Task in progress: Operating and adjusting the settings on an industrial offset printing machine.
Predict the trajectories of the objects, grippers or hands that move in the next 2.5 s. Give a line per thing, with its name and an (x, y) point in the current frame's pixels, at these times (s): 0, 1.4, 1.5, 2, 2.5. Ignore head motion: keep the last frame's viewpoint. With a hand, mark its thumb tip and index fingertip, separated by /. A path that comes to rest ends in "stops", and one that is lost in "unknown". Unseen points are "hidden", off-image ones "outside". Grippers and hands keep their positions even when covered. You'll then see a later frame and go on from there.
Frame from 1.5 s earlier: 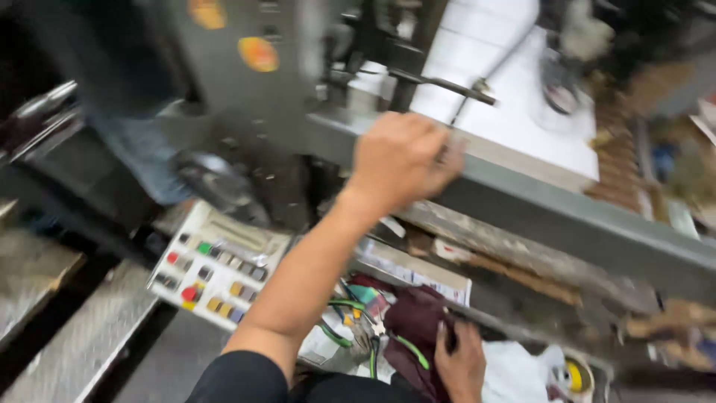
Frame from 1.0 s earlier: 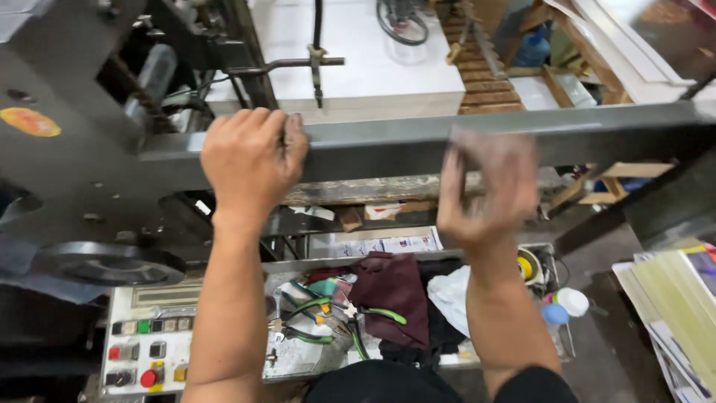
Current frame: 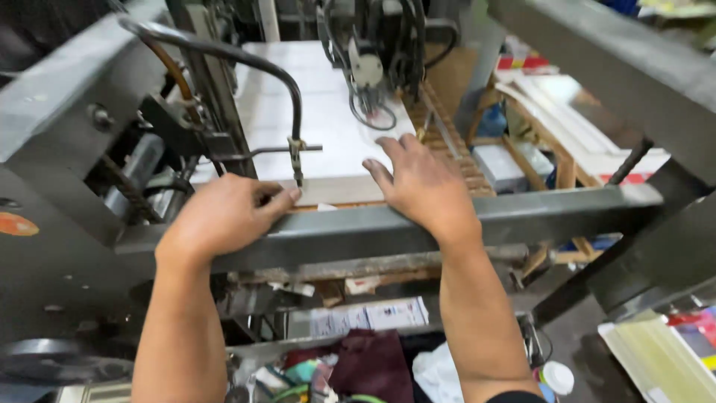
right hand: (367, 165)/(380, 144) (359, 166)/(373, 162) (361, 166)/(374, 163) (372, 173)/(394, 178) (374, 184)/(393, 187)

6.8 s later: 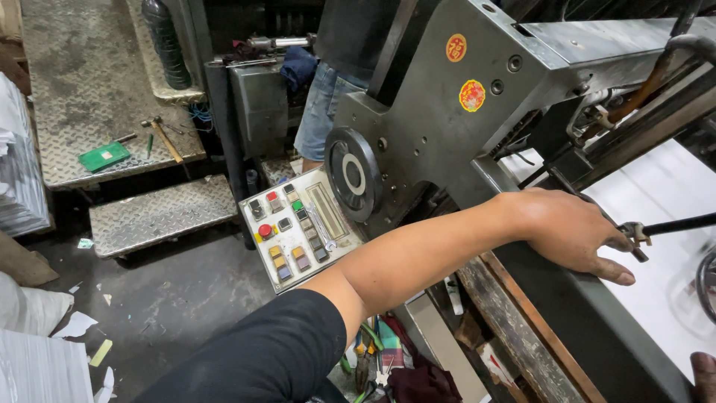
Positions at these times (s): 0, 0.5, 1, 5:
left hand: (630, 290)/(629, 251) (628, 289)/(605, 250) (628, 290)/(609, 250) (631, 287)/(618, 250)

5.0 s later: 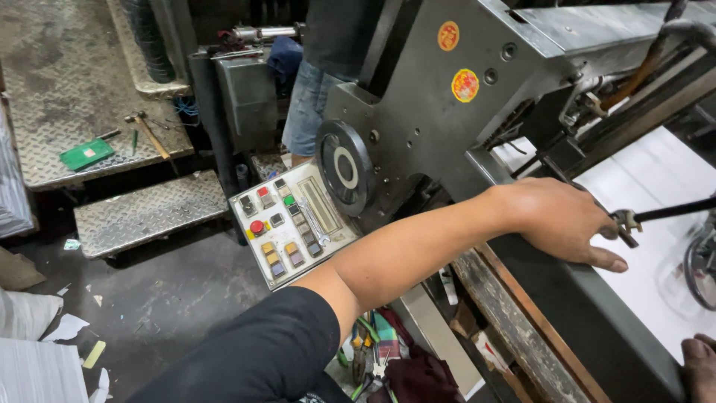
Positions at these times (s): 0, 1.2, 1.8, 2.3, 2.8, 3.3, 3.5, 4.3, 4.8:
left hand: (623, 275)/(610, 238) (623, 281)/(608, 242) (622, 279)/(605, 241) (607, 278)/(604, 239) (597, 271)/(619, 230) (601, 274)/(618, 249) (601, 273)/(597, 245) (588, 264)/(578, 239) (588, 264)/(578, 235)

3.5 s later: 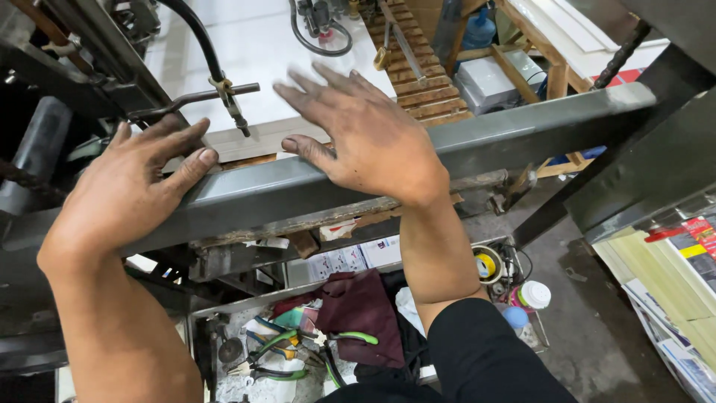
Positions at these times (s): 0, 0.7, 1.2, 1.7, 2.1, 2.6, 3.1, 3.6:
left hand: (211, 155)/(202, 132) (207, 157)/(197, 140) (207, 157)/(191, 139) (206, 157)/(191, 134) (205, 160)/(193, 178) (214, 152)/(202, 175) (218, 154)/(205, 173) (217, 157)/(206, 168)
right hand: (287, 146)/(279, 78) (289, 155)/(287, 103) (283, 149)/(284, 94) (291, 161)/(316, 149) (317, 144)/(335, 137) (361, 103)/(369, 118) (355, 111)/(366, 119) (341, 124)/(350, 125)

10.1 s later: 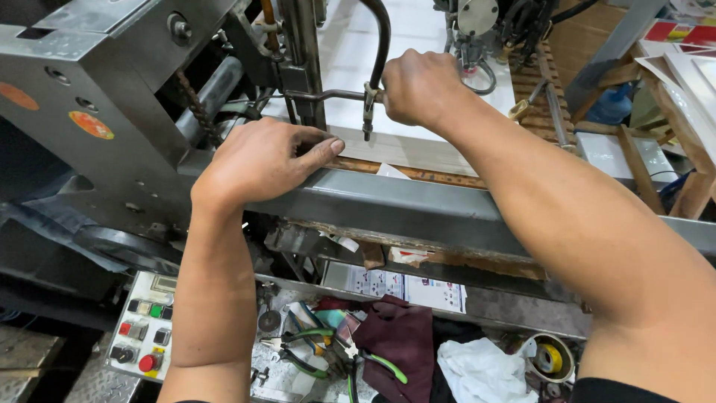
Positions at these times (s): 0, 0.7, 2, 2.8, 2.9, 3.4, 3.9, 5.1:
right hand: (389, 90)/(397, 84) (388, 99)/(391, 103) (380, 110)/(386, 107) (379, 85)/(382, 101) (376, 85)/(382, 103) (382, 97)/(384, 105) (377, 96)/(390, 89) (384, 101)/(397, 96)

